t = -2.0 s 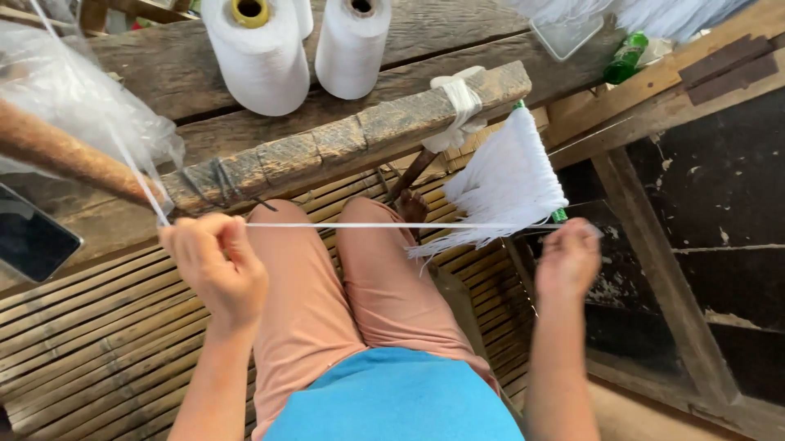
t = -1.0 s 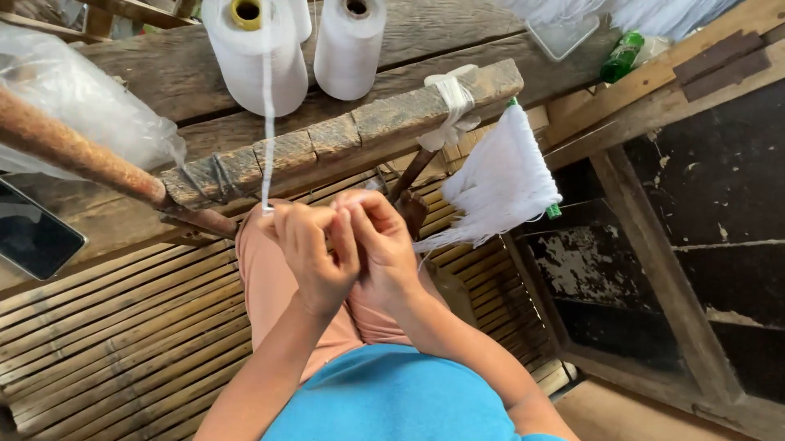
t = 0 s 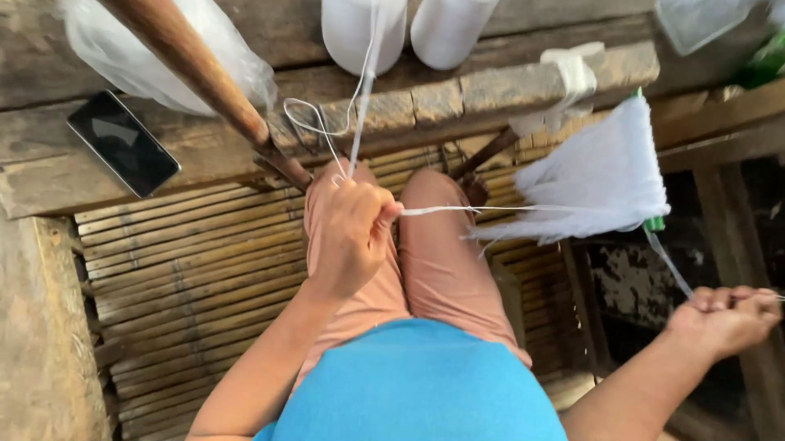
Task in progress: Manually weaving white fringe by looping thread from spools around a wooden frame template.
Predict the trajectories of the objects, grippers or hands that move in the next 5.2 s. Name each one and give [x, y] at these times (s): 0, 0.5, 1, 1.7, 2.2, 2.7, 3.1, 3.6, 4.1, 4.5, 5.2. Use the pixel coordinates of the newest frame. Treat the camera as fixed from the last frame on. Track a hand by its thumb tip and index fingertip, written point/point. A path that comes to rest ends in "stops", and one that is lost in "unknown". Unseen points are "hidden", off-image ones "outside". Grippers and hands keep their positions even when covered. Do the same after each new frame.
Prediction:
white thread strand: [423, 211] [373, 214] [423, 193] [424, 197] [411, 202] [437, 255] [386, 230] [403, 136] [388, 131] [444, 224] [417, 126]
left hand: [394, 206]/[383, 221] [432, 233]/[418, 226] [466, 211]/[467, 210] [464, 216]/[461, 214] [460, 216]/[459, 214] [279, 255]/[275, 260] [175, 269]/[177, 289] [363, 109]/[351, 132] [377, 127]/[370, 147] [417, 217]/[415, 226] [374, 99]/[362, 121]
right hand: [745, 297]/[749, 302] [548, 261]/[560, 264] [482, 215]/[473, 216] [466, 220]/[457, 222] [456, 233]/[449, 233] [649, 252]/[648, 258] [666, 216]/[686, 214] [445, 152]/[430, 153] [399, 187]/[385, 181] [475, 213]/[470, 217] [472, 140]/[453, 142]

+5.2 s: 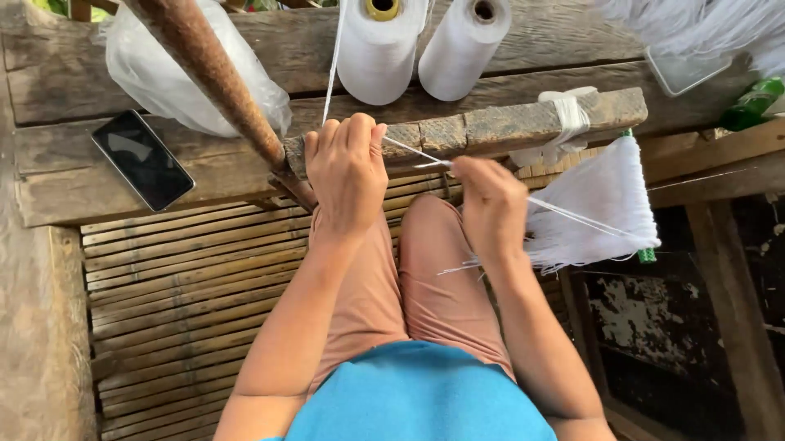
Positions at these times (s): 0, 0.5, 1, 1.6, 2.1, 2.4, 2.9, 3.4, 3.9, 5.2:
white thread strand: [420, 152] [406, 160] [391, 171] [461, 228] [417, 160] [413, 166] [454, 239] [437, 164] [398, 180] [402, 170]
left hand: [380, 126]/[369, 146] [384, 126]/[369, 142] [389, 158]/[380, 174] [348, 195]/[345, 206] [392, 133]/[377, 151] [411, 160]/[403, 175] [367, 215]/[369, 222] [393, 133]/[381, 152] [430, 200]/[419, 210] [439, 180]/[426, 187]
right hand: [471, 167]/[453, 168] [436, 181]/[432, 179] [396, 204]/[382, 200] [665, 272]/[664, 279] [462, 185]/[443, 182] [418, 202]/[406, 196] [589, 263]/[585, 268] [502, 175]/[480, 175] [431, 203]/[417, 190] [434, 193]/[425, 181]

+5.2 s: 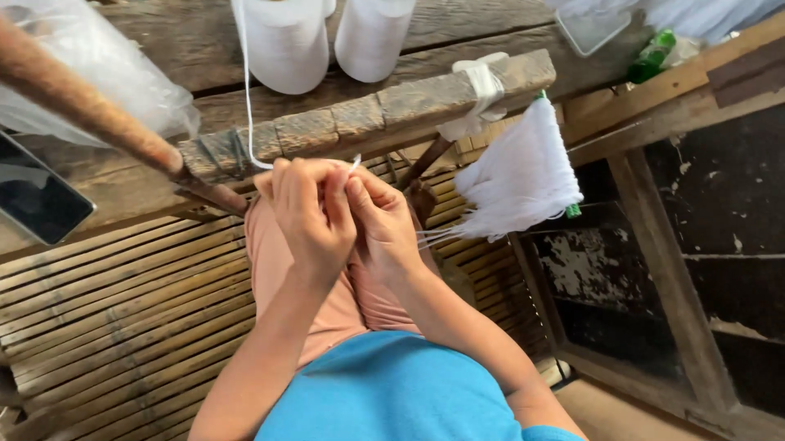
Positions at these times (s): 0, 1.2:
left hand: [344, 170]/[335, 180] [320, 155]/[317, 171]

